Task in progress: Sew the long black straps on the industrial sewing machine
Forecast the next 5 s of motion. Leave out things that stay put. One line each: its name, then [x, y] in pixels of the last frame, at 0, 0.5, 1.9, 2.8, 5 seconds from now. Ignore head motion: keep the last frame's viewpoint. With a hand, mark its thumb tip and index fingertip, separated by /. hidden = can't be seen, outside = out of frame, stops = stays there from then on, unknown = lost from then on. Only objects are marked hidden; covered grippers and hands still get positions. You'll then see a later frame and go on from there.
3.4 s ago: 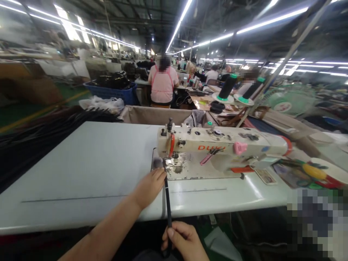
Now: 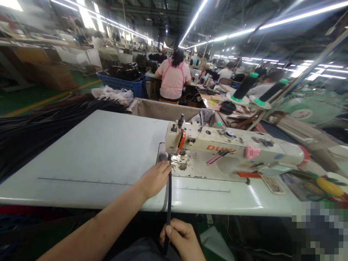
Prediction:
long black strap: [170, 196] [170, 195] [170, 197] [171, 197] [169, 185]
right hand: [165, 225]/[160, 241] [162, 229]/[161, 236] [168, 220]/[163, 232] [168, 225]/[162, 233] unknown

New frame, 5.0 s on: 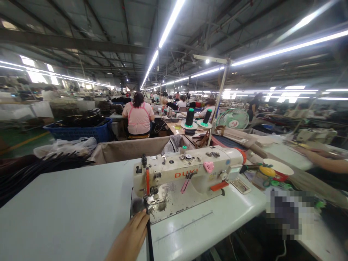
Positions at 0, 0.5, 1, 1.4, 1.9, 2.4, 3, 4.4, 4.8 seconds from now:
long black strap: [150, 239] [151, 241] [154, 252] [152, 251] [151, 251] [150, 256] [152, 252] [152, 252] [151, 255]

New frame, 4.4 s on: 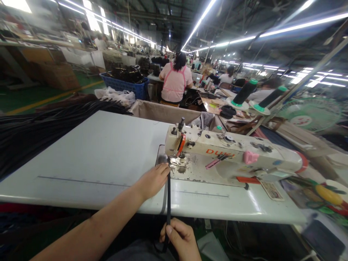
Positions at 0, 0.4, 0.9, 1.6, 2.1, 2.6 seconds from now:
right hand: [166, 225]/[160, 238] [161, 235]/[159, 242] [166, 218]/[162, 221] [168, 221]/[161, 232] [165, 222]/[158, 234] unknown

